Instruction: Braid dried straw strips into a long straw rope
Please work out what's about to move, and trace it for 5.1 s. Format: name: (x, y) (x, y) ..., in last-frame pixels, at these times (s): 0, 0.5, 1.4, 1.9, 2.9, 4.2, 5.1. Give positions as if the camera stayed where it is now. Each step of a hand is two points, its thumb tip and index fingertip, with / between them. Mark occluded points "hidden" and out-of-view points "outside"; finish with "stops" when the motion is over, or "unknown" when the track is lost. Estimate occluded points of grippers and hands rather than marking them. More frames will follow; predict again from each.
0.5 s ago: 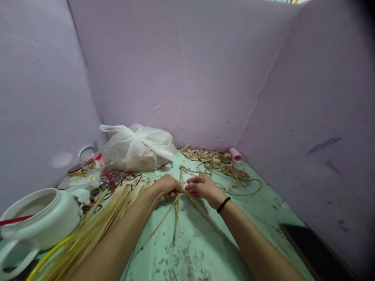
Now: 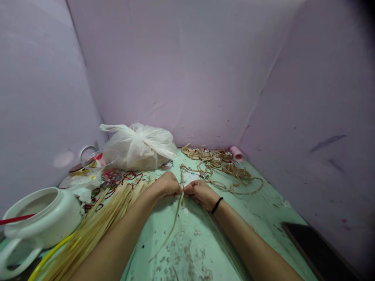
braided straw rope with loose strands: (182, 190) (183, 182) (185, 192) (183, 193) (183, 180) (184, 194) (183, 186)
left hand: (179, 193)/(178, 195) (185, 195)/(184, 197) (184, 195)/(183, 196) (182, 194)/(182, 195) (191, 205)/(190, 201) (183, 195)/(181, 197) (182, 202)/(182, 204)
right hand: (186, 193)/(189, 195) (187, 193)/(188, 193) (191, 194)/(191, 196) (188, 199)/(189, 201) (187, 195)/(190, 195) (187, 202)/(188, 208) (187, 196)/(191, 196)

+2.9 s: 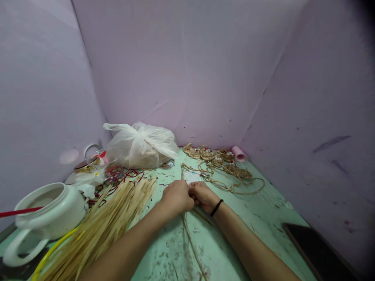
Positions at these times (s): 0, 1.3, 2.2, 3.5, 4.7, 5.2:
braided straw rope with loose strands: (183, 178) (184, 192) (183, 184) (186, 192) (196, 204) (191, 196)
left hand: (190, 203)/(190, 199) (183, 193)/(181, 195) (182, 199)/(182, 201) (185, 194)/(184, 195) (192, 194)/(196, 186) unknown
right hand: (187, 193)/(190, 193) (187, 199)/(187, 206) (187, 194)/(191, 195) (190, 196)/(191, 196) (158, 180)/(161, 184) (154, 177)/(154, 179)

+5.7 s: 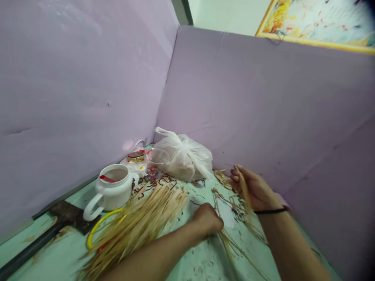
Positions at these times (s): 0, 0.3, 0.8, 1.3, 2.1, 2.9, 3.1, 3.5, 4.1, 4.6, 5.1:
braided straw rope with loose strands: (219, 216) (220, 218) (221, 218) (222, 219) (222, 221) (222, 217) (223, 218) (221, 219) (220, 215) (221, 208) (222, 219)
dried straw strip: (246, 195) (262, 248) (248, 239) (250, 251) (247, 249) hidden hidden hidden hidden hidden hidden
left hand: (221, 226)/(220, 222) (220, 224)/(218, 225) (220, 223)/(219, 224) (221, 222)/(220, 224) (221, 224)/(220, 225) (223, 220)/(223, 223) (225, 221)/(224, 224) (221, 222)/(220, 222) (219, 225)/(216, 224) (229, 236)/(224, 232) (222, 228)/(226, 232)
right hand: (234, 167)/(237, 172) (235, 214)/(234, 211) (236, 221)/(233, 221) (229, 227)/(229, 235) (227, 227)/(232, 230) (223, 220)/(228, 219) (223, 221)/(228, 225) (222, 223)/(228, 225) (224, 227)/(225, 226) (226, 230)/(230, 230) (225, 228)/(223, 224)

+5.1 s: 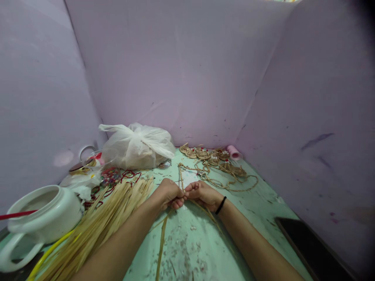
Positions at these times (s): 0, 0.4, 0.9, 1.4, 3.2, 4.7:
right hand: (186, 196)/(185, 193) (191, 198)/(190, 200) (189, 193)/(190, 197) (186, 197)/(190, 198) (194, 198)/(195, 200) (142, 197)/(143, 198)

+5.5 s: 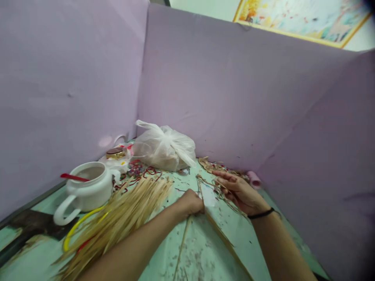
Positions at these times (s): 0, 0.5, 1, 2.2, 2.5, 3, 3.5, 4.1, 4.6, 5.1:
dried straw strip: (233, 203) (230, 239) (231, 242) hidden hidden hidden hidden hidden hidden hidden
right hand: (216, 181)/(214, 175) (210, 206)/(211, 207) (212, 211)/(213, 217) (209, 210)/(214, 211) (211, 209)/(212, 211) (207, 211)/(211, 214) (210, 215)/(211, 215) (209, 214)/(209, 216) (214, 218)/(216, 221) (207, 222)/(202, 224)

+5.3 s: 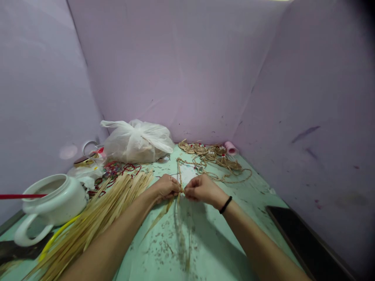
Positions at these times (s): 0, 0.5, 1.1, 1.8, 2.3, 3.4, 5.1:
braided straw rope with loose strands: (181, 187) (180, 188) (179, 178) (183, 186) (181, 190) (185, 185) (184, 186)
left hand: (181, 191)/(178, 192) (180, 193)/(180, 194) (181, 200)/(182, 199) (183, 191)/(185, 193) (182, 193)/(180, 194) (185, 192)/(184, 198) unknown

